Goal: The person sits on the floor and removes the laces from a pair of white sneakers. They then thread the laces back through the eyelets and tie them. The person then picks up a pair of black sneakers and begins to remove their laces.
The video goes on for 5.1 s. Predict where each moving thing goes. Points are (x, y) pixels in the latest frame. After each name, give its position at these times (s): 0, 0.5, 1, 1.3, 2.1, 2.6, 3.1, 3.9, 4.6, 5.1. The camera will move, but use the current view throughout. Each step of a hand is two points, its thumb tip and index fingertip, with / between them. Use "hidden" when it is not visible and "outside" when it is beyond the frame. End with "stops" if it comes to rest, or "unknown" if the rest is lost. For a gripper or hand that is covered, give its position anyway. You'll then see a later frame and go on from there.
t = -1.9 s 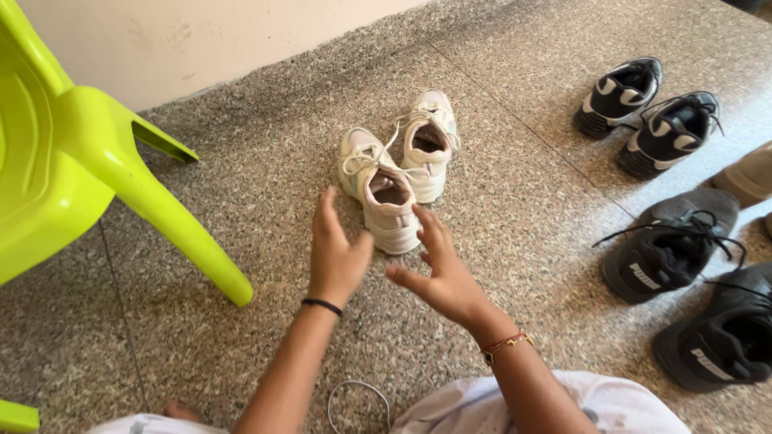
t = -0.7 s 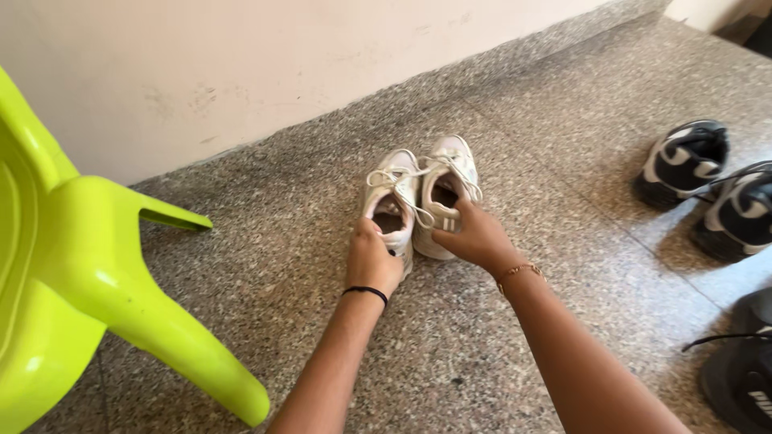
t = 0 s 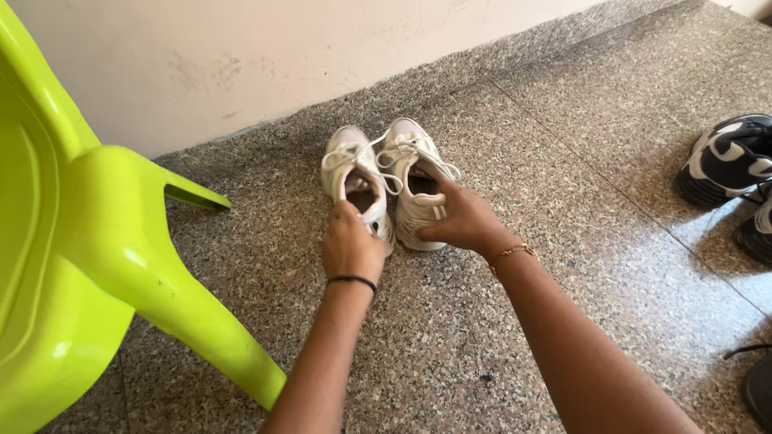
white sneaker: (355, 186) (351, 170) (367, 194) stops
white sneaker: (417, 181) (409, 163) (424, 178) stops
dark grey Puma sneaker: (760, 392) (760, 392) (760, 392) (760, 392) outside (649, 316) (463, 336) (445, 356) stops
dark grey Puma sneaker: outside outside outside outside outside (715, 354) (546, 359) (532, 381) (527, 380) (532, 390)
black shoelace: outside outside outside outside outside (754, 354) (560, 355) (534, 358) (534, 362) (542, 371)
left hand: (378, 236)/(350, 212) (384, 227)/(348, 176) (507, 223)/(497, 173) (718, 317)/(712, 269) outside (655, 362)/(636, 352) (473, 408)/(477, 369) (516, 387)/(508, 366) (521, 379)/(533, 358) (513, 365)/(509, 361)
right hand: (423, 236)/(431, 175) (402, 232)/(445, 154) (516, 248)/(576, 185) (720, 340)/(770, 309) outside (657, 412)/(657, 372) outside/(495, 404) (556, 373)/(546, 358) (550, 382)/(551, 373) (588, 378)/(572, 373)

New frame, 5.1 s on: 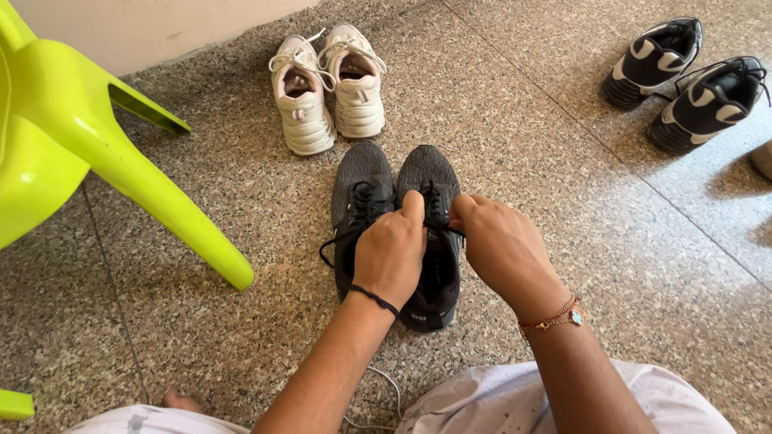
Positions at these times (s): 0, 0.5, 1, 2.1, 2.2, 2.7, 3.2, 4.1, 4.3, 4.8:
black shoelace: (435, 219) (436, 220) (445, 221) (446, 218) (445, 218) (445, 221) (452, 221) (443, 223) (435, 220) (424, 213)
left hand: (418, 222)/(412, 216) (422, 227)/(415, 223) (432, 233)/(419, 227) (432, 236)/(430, 227) (432, 237)/(429, 231) (433, 237)/(430, 229) (431, 234)/(432, 231) (424, 201)/(416, 200) (381, 165)/(382, 165) (337, 176)/(326, 155)
right hand: (472, 223)/(462, 222) (471, 225)/(460, 216) (474, 217)/(472, 206) (462, 212)/(465, 209) (464, 207)/(469, 206) (465, 203)/(466, 201) (582, 139)/(582, 145) (487, 209)/(473, 192) (487, 211)/(474, 195) (437, 259)/(437, 214)

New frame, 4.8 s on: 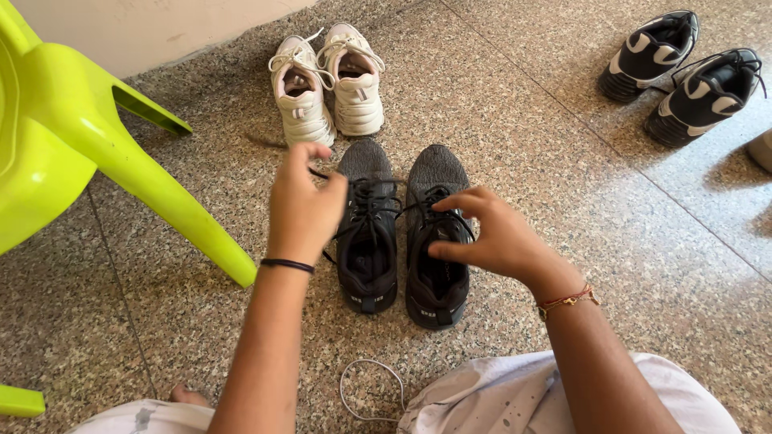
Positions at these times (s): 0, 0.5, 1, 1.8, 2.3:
black shoelace: (425, 207) (438, 212) (453, 211) (452, 224) (444, 228)
left hand: (338, 173)/(326, 152) (369, 197)/(346, 166) (447, 239)/(446, 222) (437, 224)/(434, 221) (426, 224)/(425, 223)
right hand: (438, 254)/(438, 209) (476, 219)/(474, 221) (539, 184)/(528, 181) (502, 246)/(482, 226) (453, 248)/(460, 227)

